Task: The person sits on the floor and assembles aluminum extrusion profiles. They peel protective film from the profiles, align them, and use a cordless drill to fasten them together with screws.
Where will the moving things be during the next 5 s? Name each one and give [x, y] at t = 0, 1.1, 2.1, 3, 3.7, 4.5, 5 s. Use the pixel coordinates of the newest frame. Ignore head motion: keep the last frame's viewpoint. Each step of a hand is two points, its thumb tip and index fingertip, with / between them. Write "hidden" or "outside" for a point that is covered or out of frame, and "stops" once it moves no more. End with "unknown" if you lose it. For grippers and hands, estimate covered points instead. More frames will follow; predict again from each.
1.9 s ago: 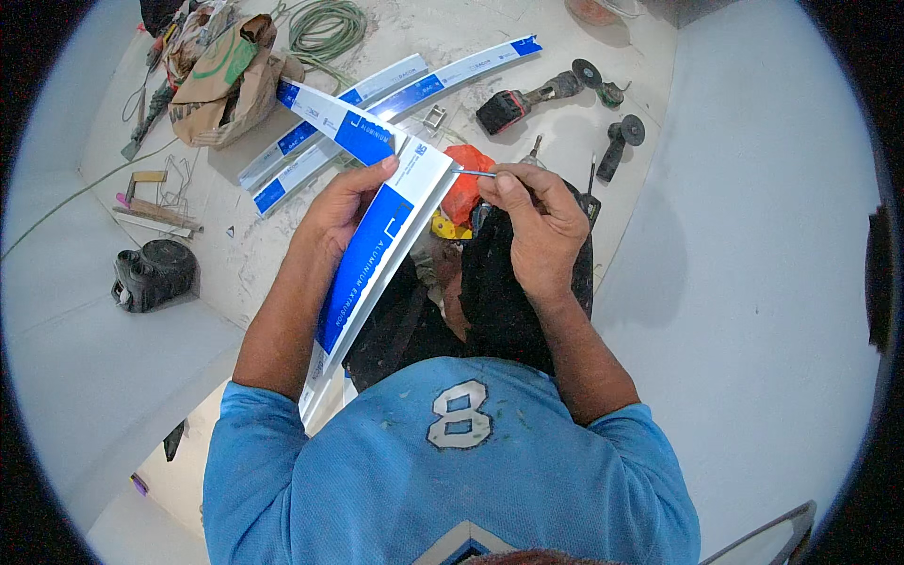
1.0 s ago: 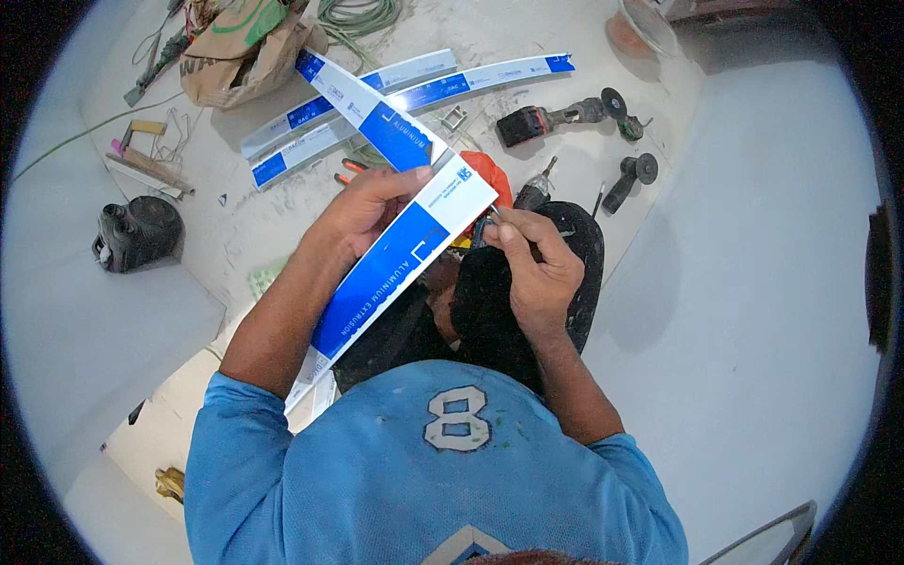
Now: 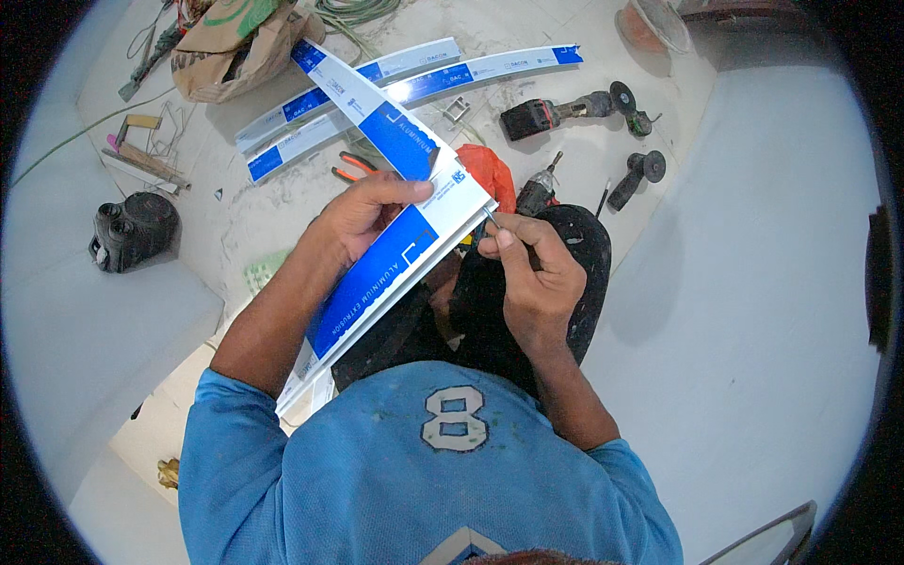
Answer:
silver screw: [492, 219] [470, 231] [489, 219] [486, 217] stops
left hand: [426, 186]/[440, 188] [398, 207]/[420, 191] [406, 191]/[435, 177] [407, 179]/[435, 175] [410, 179]/[438, 177] [417, 185]/[446, 179] [411, 191]/[446, 176]
right hand: [509, 231]/[498, 219] [485, 256]/[481, 241] [504, 241]/[500, 228] [498, 235]/[496, 227] [499, 237]/[493, 227] [488, 236]/[489, 222] [492, 231]/[496, 224]

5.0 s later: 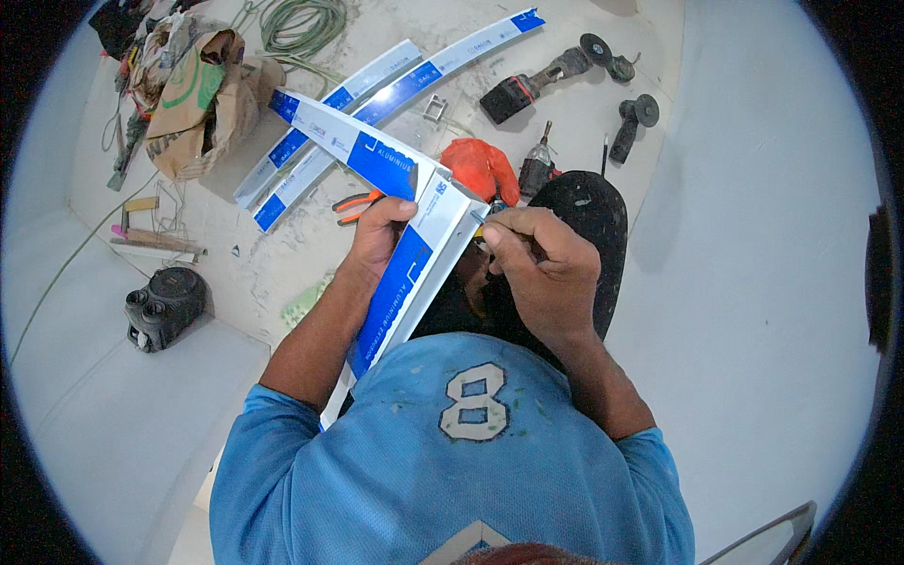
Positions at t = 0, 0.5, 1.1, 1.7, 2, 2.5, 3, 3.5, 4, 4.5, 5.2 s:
long blue and white aluminum profile: [390, 301] [387, 303] [375, 311] [374, 315] [376, 317] [383, 312] [381, 317] [387, 314] [395, 310] [385, 314] [384, 322]
short blue and white aluminum profile: [350, 143] [352, 144] [352, 150] [350, 158] [349, 157] [343, 154] [336, 156] [345, 161] [349, 156] [349, 159] [349, 170]
silver screw: [477, 219] [473, 226] [457, 243] [453, 246] hidden hidden hidden hidden hidden hidden [483, 260]
left hand: [407, 210]/[438, 184] [394, 214]/[424, 188] [357, 232]/[406, 216] [348, 239]/[395, 229] [351, 243]/[402, 226] [388, 238]/[426, 206] [403, 232]/[427, 205] [416, 233]/[439, 214] [428, 226]/[453, 213] [425, 237]/[445, 221] [420, 242]/[438, 224]
right hand: [489, 233]/[492, 225] [483, 253]/[490, 243] [466, 293]/[470, 255] [458, 282]/[471, 252] [451, 278]/[476, 230] [422, 229]/[431, 187] [423, 226]/[428, 190] [433, 221]/[447, 196] [447, 210]/[455, 206] [438, 217]/[456, 219] [428, 215]/[452, 226]

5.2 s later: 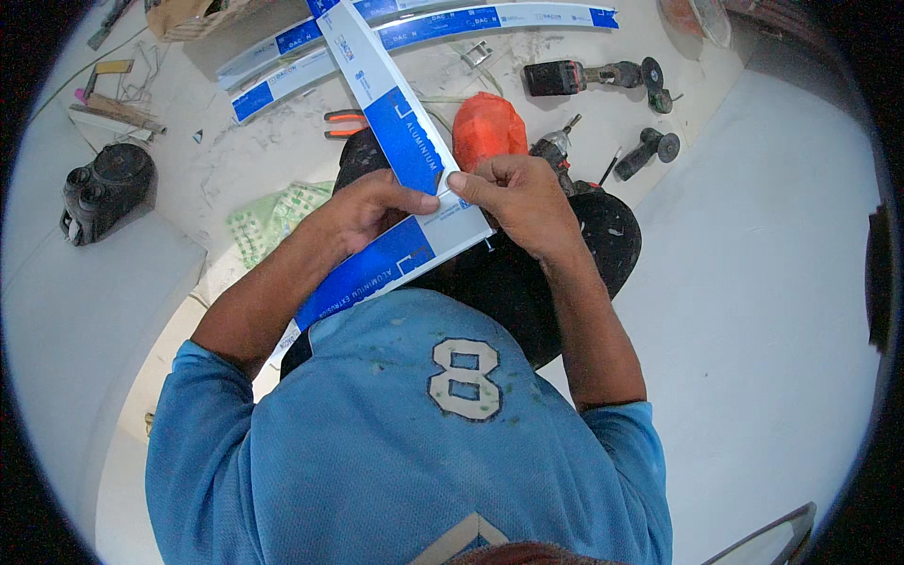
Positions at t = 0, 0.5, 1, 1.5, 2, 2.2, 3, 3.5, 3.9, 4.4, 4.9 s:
long blue and white aluminum profile: [364, 275] [361, 274] [364, 271] [370, 270] [360, 275] [361, 268] [362, 259] [372, 261] [368, 265] [369, 265] [345, 287]
short blue and white aluminum profile: [379, 93] [376, 87] [376, 88] [380, 88] [383, 76] [389, 82] [378, 86] [380, 77] [374, 71] [383, 83] [392, 59]
silver screw: [489, 244] [487, 244] [483, 243] [481, 255] [474, 249] [478, 245] [492, 213] hidden hidden hidden hidden
left hand: [433, 204]/[448, 184] [426, 204]/[441, 182] [426, 203]/[446, 179] [420, 211]/[441, 183] [412, 196]/[431, 173] [412, 194]/[433, 175] [434, 181]/[456, 167] [447, 185]/[463, 179] [444, 186]/[460, 178] [440, 186]/[456, 169] [473, 184]/[476, 176]
right hand: [454, 180]/[469, 197] [653, 215]/[644, 194] [538, 298]/[539, 295] [530, 310]/[530, 307] [530, 301]/[530, 298] [528, 305]/[528, 301] [547, 219]/[557, 190] [465, 166]/[462, 179] [467, 168]/[464, 183] [478, 160]/[464, 182] [498, 158]/[490, 167]

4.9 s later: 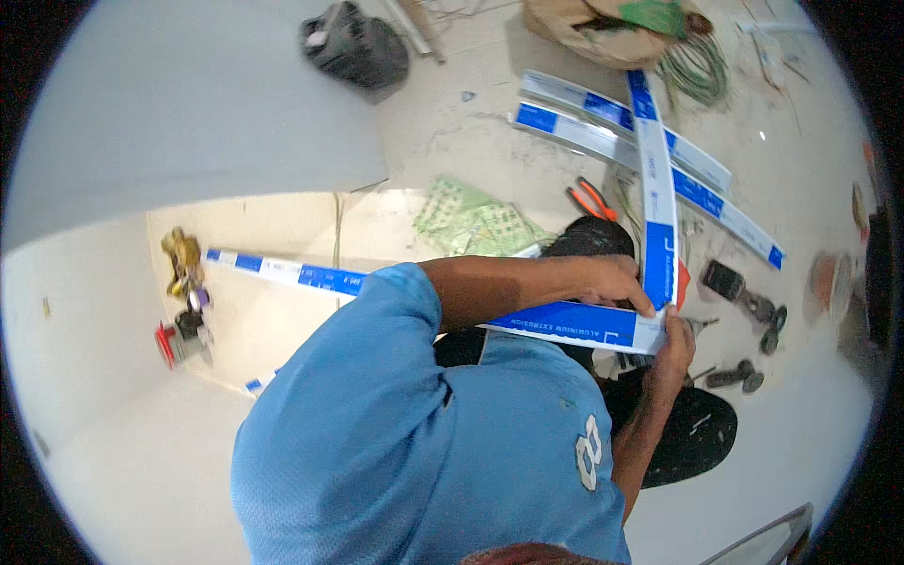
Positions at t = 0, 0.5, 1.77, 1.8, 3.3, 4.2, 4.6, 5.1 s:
long blue and white aluminum profile: [497, 316] [414, 286] [415, 268] [414, 264] [420, 259] [339, 368] [341, 304] [315, 327]
short blue and white aluminum profile: [657, 191] [651, 182] [656, 183] [653, 178] [648, 199] [489, 343] [557, 271] [517, 359]
left hand: [650, 317]/[649, 311] [648, 306]/[630, 284] [427, 320]/[432, 292] [425, 320]/[430, 292] [345, 247]/[352, 239] [274, 329]/[279, 322] [289, 337]/[318, 317] [284, 302]/[285, 294]
right hand: [673, 310]/[659, 311] [673, 275]/[660, 282] [702, 261]/[692, 269] [702, 258]/[692, 267] [681, 241]/[678, 234] [574, 410]/[579, 394] [609, 382]/[606, 365] [636, 392]/[626, 371]

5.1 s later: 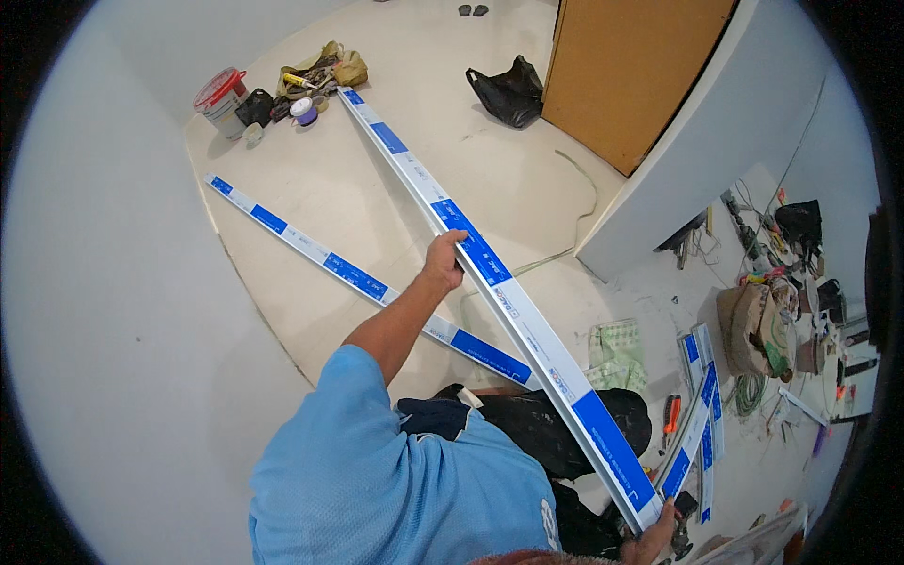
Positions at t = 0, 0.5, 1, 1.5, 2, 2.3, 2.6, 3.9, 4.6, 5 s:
long blue and white aluminum profile: [497, 290] [489, 275] [481, 282] [496, 276] [482, 252] [490, 258] [470, 240] [500, 252] [522, 268] [514, 268]
short blue and white aluminum profile: [691, 435] [670, 381] [641, 368] [646, 354] [650, 351] [646, 345] [621, 329] [631, 325] stops
long blue and white aluminum profile: [359, 278] [359, 278] [359, 278] [370, 292] [344, 252] stops
left hand: [464, 232]/[466, 228] [427, 188]/[430, 189] [400, 165]/[407, 165] [475, 373]/[491, 351] [472, 250]/[487, 251] [472, 216]/[478, 220] [454, 200]/[458, 202] [422, 329]/[432, 308] [419, 430]/[419, 426] [404, 391]/[408, 392]
right hand: [669, 500]/[656, 492] [655, 438]/[640, 437] [620, 411]/[599, 415] [626, 398]/[609, 399] [634, 398]/[617, 400] [627, 389]/[608, 390] [589, 368]/[570, 365] [605, 347]/[588, 349] [606, 361]/[582, 366] [607, 360]/[580, 369]

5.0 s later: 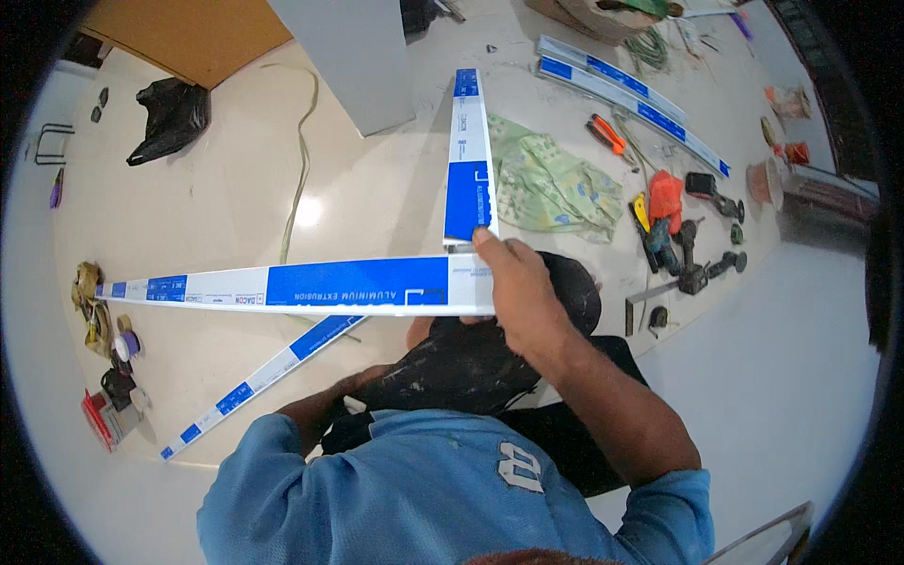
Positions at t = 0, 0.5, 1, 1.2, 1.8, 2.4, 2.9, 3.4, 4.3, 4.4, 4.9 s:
long blue and white aluminum profile: [297, 288] [295, 314] [229, 307] [232, 307] [270, 297] [278, 337] [273, 390] [224, 365] [279, 404] [279, 404] [325, 400]
short blue and white aluminum profile: [469, 153] [477, 198] [433, 207] [451, 207] [521, 196] [451, 178] [425, 232] [374, 236] [388, 252] [397, 247] [418, 250]
left hand: [402, 397]/[406, 388] [324, 341]/[310, 277] [314, 332]/[272, 286] [336, 341]/[288, 290] [386, 357]/[329, 300] [331, 354]/[278, 327] [301, 397]/[250, 375] [306, 381]/[258, 351] [377, 240]/[401, 262] [399, 250]/[419, 263] [424, 267]/[437, 273]
right hand: [483, 226]/[472, 256] [495, 261]/[479, 279] [486, 249]/[478, 255] [536, 241]/[524, 249] [636, 219]/[622, 225] [519, 234]/[508, 243] [462, 311]/[454, 338] [467, 266]/[460, 271] [406, 342]/[427, 362] [411, 343]/[429, 363] [477, 334]/[478, 362]

